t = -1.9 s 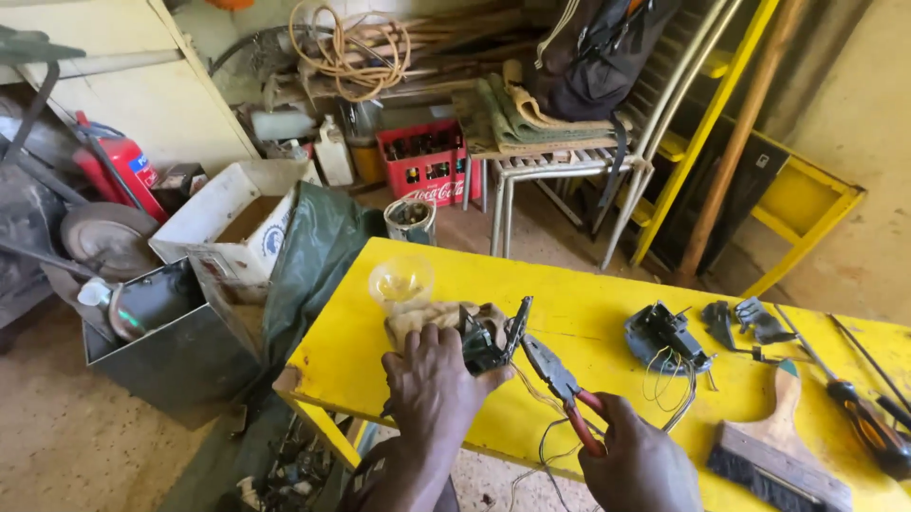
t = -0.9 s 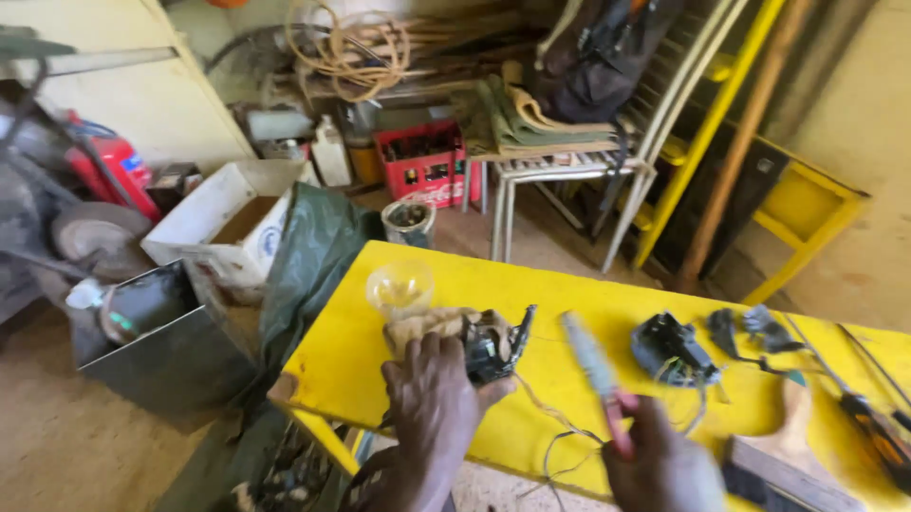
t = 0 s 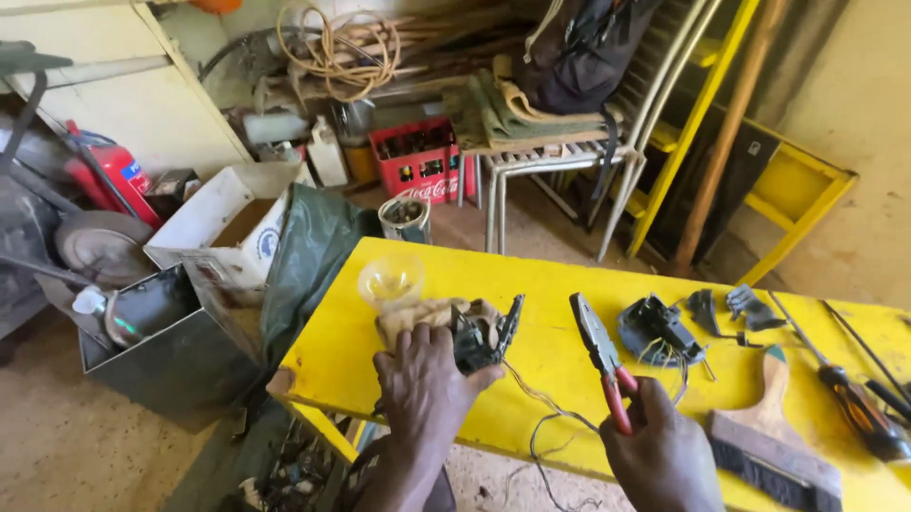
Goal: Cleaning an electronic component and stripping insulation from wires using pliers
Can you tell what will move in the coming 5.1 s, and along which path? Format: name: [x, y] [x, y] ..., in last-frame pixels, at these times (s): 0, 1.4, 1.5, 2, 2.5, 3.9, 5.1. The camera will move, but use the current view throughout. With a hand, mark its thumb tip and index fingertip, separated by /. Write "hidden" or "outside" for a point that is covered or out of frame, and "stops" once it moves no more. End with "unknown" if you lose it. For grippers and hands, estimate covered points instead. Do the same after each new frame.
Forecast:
red-handled pliers: [606, 363] [605, 368] [607, 367] [607, 370] [608, 372] [602, 384] [586, 431]
black electronic assembly with hinged frame and wires: [480, 340] [477, 369] [477, 370] [477, 368] [483, 375] [532, 393] [532, 381]
left hand: [504, 374]/[440, 343] [487, 322]/[482, 335] [488, 322]/[483, 333] [488, 321]/[487, 332] [497, 329]/[495, 341] [543, 398]/[538, 394] [536, 398]/[528, 391]
right hand: [612, 419]/[619, 404] [611, 428]/[617, 407] [612, 429]/[619, 408] [614, 433]/[621, 411] [616, 436]/[622, 414] [611, 446]/[617, 426] [600, 472]/[620, 463]

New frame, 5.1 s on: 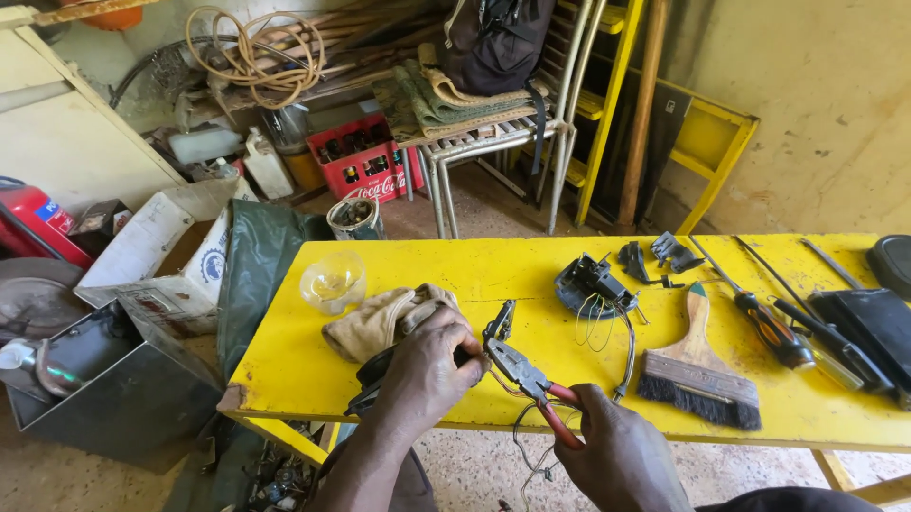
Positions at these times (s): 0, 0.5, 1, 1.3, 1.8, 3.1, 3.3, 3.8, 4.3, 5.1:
red-handled pliers: [535, 384] [546, 374] [560, 373] [566, 360] [560, 366] [540, 344] [538, 343] [541, 344] [545, 343] hidden
black electronic assembly with hinged frame and wires: [477, 346] [470, 352] [465, 355] [466, 350] [462, 340] [459, 351] [454, 352] [437, 348] [446, 348] [462, 353]
left hand: [483, 362]/[474, 356] [487, 371]/[473, 311] [483, 372]/[472, 297] [481, 370]/[470, 295] [474, 372]/[478, 305] [472, 338]/[455, 344] [461, 327]/[453, 331] [448, 289]/[435, 296] [447, 258]/[451, 274] [476, 270]/[472, 287]
right hand: [552, 419]/[568, 408] [558, 411]/[564, 385] [575, 409]/[581, 387] [574, 406]/[580, 379] [579, 417]/[588, 408] [543, 365]/[566, 356] [542, 365]/[565, 354] [548, 384]/[569, 357] [560, 384]/[564, 349] [531, 327]/[532, 326]

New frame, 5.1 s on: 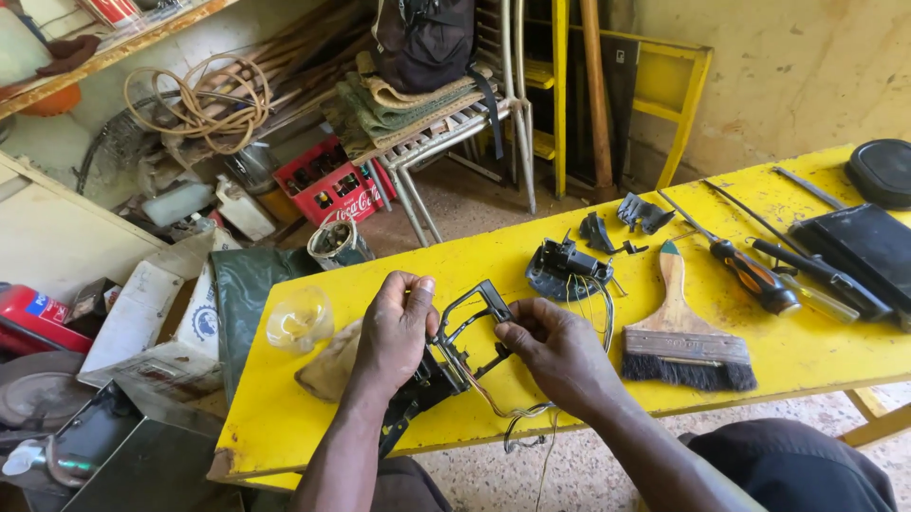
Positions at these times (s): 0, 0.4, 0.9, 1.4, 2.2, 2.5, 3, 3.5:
red-handled pliers: hidden hidden hidden [507, 325] [507, 325] [521, 336] stops
left hand: [429, 283]/[431, 300] [433, 283]/[441, 298] [441, 275]/[449, 288] [442, 276]/[447, 285] [456, 303]/[456, 308] [453, 302]/[460, 308] [438, 300]/[445, 301] [425, 274]/[428, 283]
right hand: [497, 330]/[500, 328] [506, 328]/[502, 317] [512, 332]/[509, 317] [518, 324]/[515, 306] [514, 334]/[512, 322] [526, 360]/[545, 339] [529, 373]/[551, 341] [531, 358]/[556, 350]

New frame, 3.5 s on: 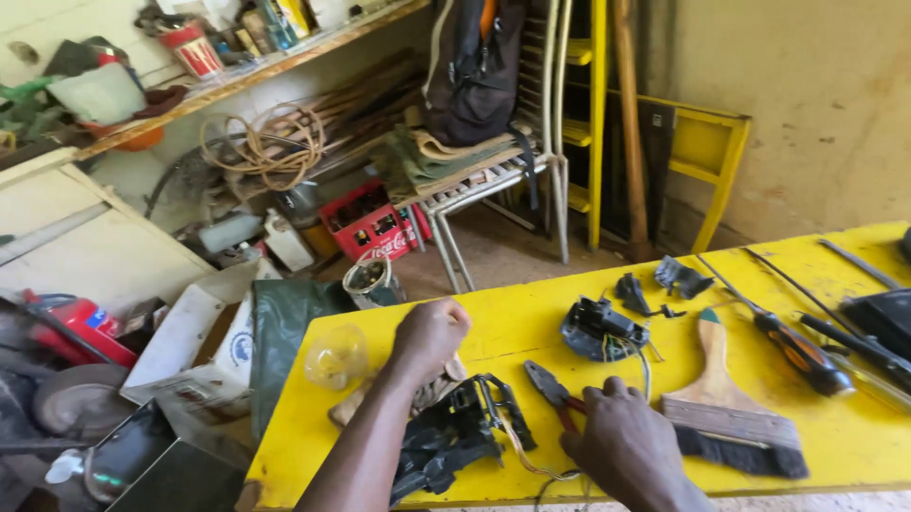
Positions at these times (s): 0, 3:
red-handled pliers: [557, 395] [525, 475]
black electronic assembly with hinged frame and wires: [453, 430] [473, 419]
left hand: [459, 320]/[461, 329] [530, 427]/[474, 374]
right hand: [562, 416]/[587, 409] outside

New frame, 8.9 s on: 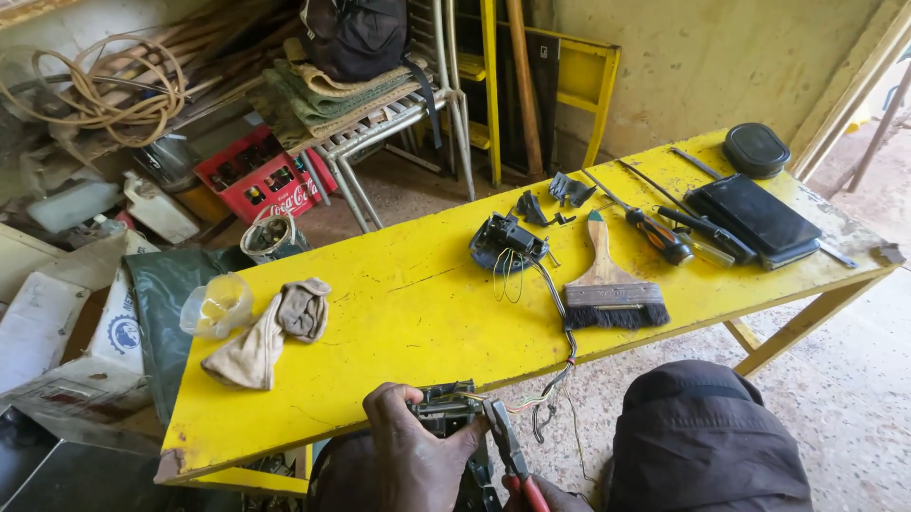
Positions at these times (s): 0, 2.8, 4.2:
red-handled pliers: [511, 455] hidden [547, 464]
black electronic assembly with hinged frame and wires: [448, 412] [474, 455] [474, 457]
left hand: [488, 418]/[418, 400] [504, 454]/[458, 448] [499, 458]/[469, 448]

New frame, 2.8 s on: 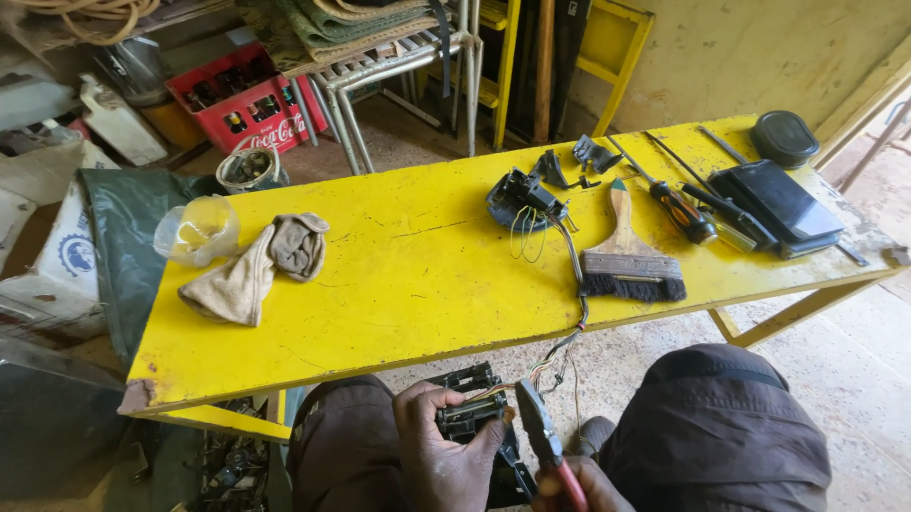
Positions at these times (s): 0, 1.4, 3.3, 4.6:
red-handled pliers: hidden [539, 430] [520, 417] [508, 402]
black electronic assembly with hinged frame and wires: [473, 415] [480, 416] [484, 396] [460, 370]
left hand: [503, 417]/[458, 407] [506, 420]/[475, 407] [459, 357]/[448, 344] [481, 370]/[453, 339]

